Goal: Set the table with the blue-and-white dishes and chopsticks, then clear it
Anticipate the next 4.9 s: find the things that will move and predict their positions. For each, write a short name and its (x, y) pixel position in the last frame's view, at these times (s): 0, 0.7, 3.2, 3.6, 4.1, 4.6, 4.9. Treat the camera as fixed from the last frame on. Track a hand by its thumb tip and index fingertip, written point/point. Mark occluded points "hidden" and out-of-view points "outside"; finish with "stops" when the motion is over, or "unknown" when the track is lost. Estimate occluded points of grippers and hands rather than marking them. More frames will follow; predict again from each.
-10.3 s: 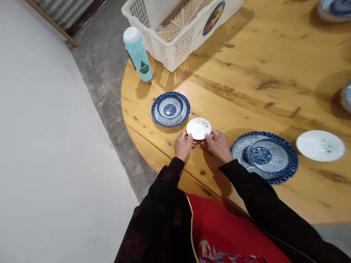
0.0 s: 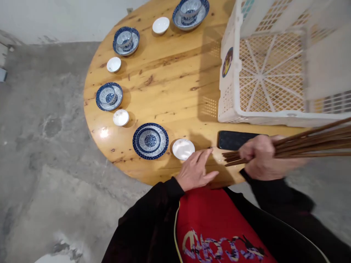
bundle of wooden chopsticks: (293, 145) (232, 166) (239, 162) (233, 159) (244, 156) (196, 157) (183, 155)
left hand: (218, 173)/(213, 151) (212, 164)/(211, 165) unknown

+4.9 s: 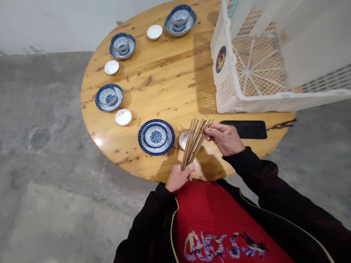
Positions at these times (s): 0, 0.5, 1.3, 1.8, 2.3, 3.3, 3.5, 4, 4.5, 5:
bundle of wooden chopsticks: (193, 145) (180, 147) (175, 151) (176, 151) (177, 150) (179, 149) (180, 149) (176, 149) (180, 149) (183, 145)
left hand: (193, 163)/(193, 173) (187, 163)/(192, 170) (184, 164)/(192, 173) (185, 167)/(188, 173) (185, 165)/(189, 174) (184, 165)/(188, 174) (185, 165)/(188, 174) (182, 164)/(187, 172) (187, 165)/(188, 169) (189, 164)/(190, 169)
right hand: (202, 130)/(207, 135) (194, 123)/(200, 123) (192, 122)/(195, 123) (192, 122)/(194, 123) (189, 122)/(193, 123) (192, 120)/(196, 123) (192, 120)/(195, 122) (190, 120)/(195, 123) (189, 120)/(194, 123) (187, 122)/(191, 122)

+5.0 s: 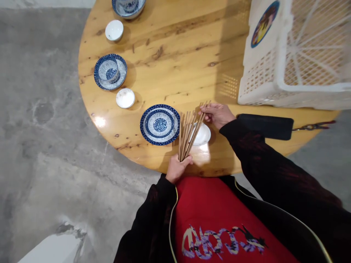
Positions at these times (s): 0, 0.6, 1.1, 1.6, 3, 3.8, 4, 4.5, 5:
bundle of wooden chopsticks: (188, 136) (186, 135) (189, 138) (184, 138) (164, 142) (165, 146) (164, 144) (165, 139) (164, 140)
pair of wooden chopsticks: (197, 129) (198, 129) (198, 130) (197, 132) (196, 134) (191, 133) (193, 133) (197, 135) (197, 135)
left hand: (191, 157)/(192, 161) (191, 154)/(191, 163) (192, 158)/(192, 166) (188, 156)/(189, 161) (163, 159)/(167, 165) (165, 164)/(169, 169) (165, 162)/(169, 167) (165, 157)/(169, 163) (164, 157)/(168, 163)

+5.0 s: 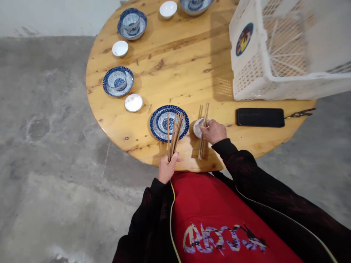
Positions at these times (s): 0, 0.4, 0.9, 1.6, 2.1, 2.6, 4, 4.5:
bundle of wooden chopsticks: (174, 137) (174, 137) (176, 136) (209, 159) (232, 208) (207, 217) (140, 121) (140, 126)
left hand: (177, 153)/(180, 160) (177, 153)/(180, 161) (178, 152)/(181, 160) (206, 179)/(207, 182) (228, 229)/(224, 221) (203, 236)/(203, 226) (141, 140)/(147, 144) (140, 137)/(144, 140)
right hand: (201, 126)/(205, 127) (200, 126)/(205, 127) (206, 123)/(211, 124) (219, 156)/(215, 158) (256, 224)/(244, 215) (230, 240)/(216, 220) (135, 128)/(138, 137) (132, 130)/(130, 134)

